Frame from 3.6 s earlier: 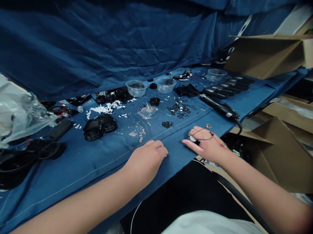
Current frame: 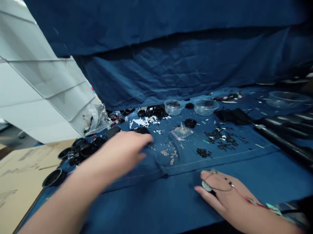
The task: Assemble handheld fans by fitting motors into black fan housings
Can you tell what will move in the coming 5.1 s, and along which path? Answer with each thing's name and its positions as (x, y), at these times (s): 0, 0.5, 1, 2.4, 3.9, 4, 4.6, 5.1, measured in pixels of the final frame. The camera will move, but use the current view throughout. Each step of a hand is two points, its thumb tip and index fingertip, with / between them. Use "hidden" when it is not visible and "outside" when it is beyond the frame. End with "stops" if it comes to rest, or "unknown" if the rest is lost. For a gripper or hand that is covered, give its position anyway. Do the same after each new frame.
silver motor with red and black wires: (207, 187) (232, 171) (212, 107) hidden hidden hidden (268, 164) hidden
round black fan housing: hidden hidden (95, 108) (138, 161) (138, 161) (138, 161) (143, 156) hidden
left hand: (141, 156)/(148, 147) (110, 145)/(112, 143) (83, 117)/(93, 90) (201, 206)/(205, 205) outside/(207, 229) (203, 213)/(197, 213) (152, 154)/(148, 151) unknown
right hand: (200, 186)/(201, 180) (223, 167)/(215, 167) unknown

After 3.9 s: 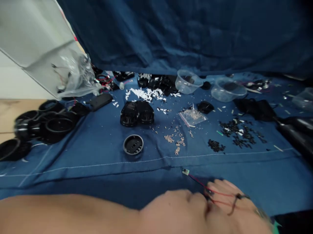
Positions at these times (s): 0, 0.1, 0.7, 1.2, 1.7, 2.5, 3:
round black fan housing: (133, 145) (133, 145) (143, 141) hidden hidden hidden hidden
left hand: outside/(207, 226) (217, 225)/(206, 221) (156, 141)/(149, 134) unknown
right hand: (208, 213)/(199, 199) (205, 205)/(196, 193) unknown

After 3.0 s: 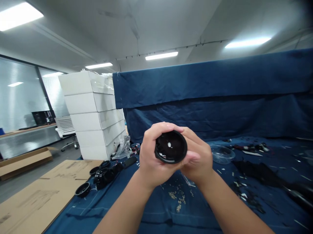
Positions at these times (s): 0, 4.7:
round black fan housing: (171, 147) (193, 232)
black electric screwdriver: (299, 196) (236, 196)
left hand: (200, 158)/(175, 128) outside/(198, 226)
right hand: (174, 147)/(162, 137) (213, 185)/(208, 178)

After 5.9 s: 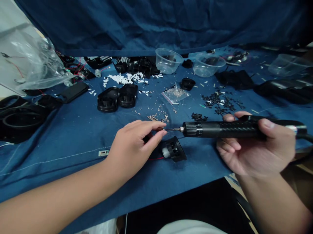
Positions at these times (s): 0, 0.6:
left hand: (161, 132)/(166, 127) (165, 134)/(165, 134)
right hand: (265, 122)/(237, 115) (273, 124)/(240, 115)

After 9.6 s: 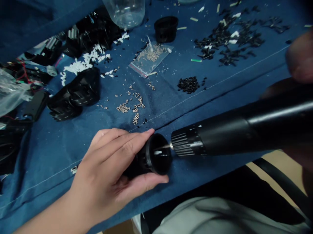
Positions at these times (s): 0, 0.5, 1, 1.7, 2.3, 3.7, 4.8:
silver motor with red and black wires: hidden hidden hidden hidden hidden (96, 143) (95, 136)
round black fan housing: (156, 155) (155, 155) (151, 158) (154, 157) (143, 172) (94, 152) (97, 142)
black electric screwdriver: hidden hidden hidden outside (311, 54) stops
left hand: (164, 177)/(154, 136) (164, 176)/(155, 136) (161, 175)/(153, 136) (158, 167)/(153, 158) (149, 187)/(161, 176) (110, 155)/(103, 134) (104, 148)/(99, 127)

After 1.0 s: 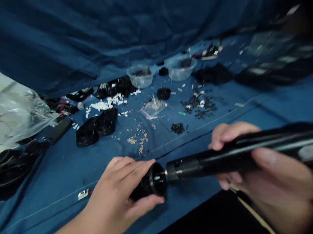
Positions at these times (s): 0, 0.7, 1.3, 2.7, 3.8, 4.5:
silver motor with red and black wires: hidden hidden hidden (111, 166) (110, 160) (98, 171)
round black fan housing: (154, 181) (156, 181) (150, 189) (107, 175) (109, 166) (94, 177)
black electric screwdriver: hidden (266, 116) (241, 120) stops
small black plastic clip: hidden hidden hidden hidden (188, 103) (105, 173)
left hand: (161, 197)/(156, 163) (158, 190)/(155, 181) (153, 202)/(162, 192) (120, 179)/(116, 159) (115, 172)/(114, 153) (103, 177)/(105, 177)

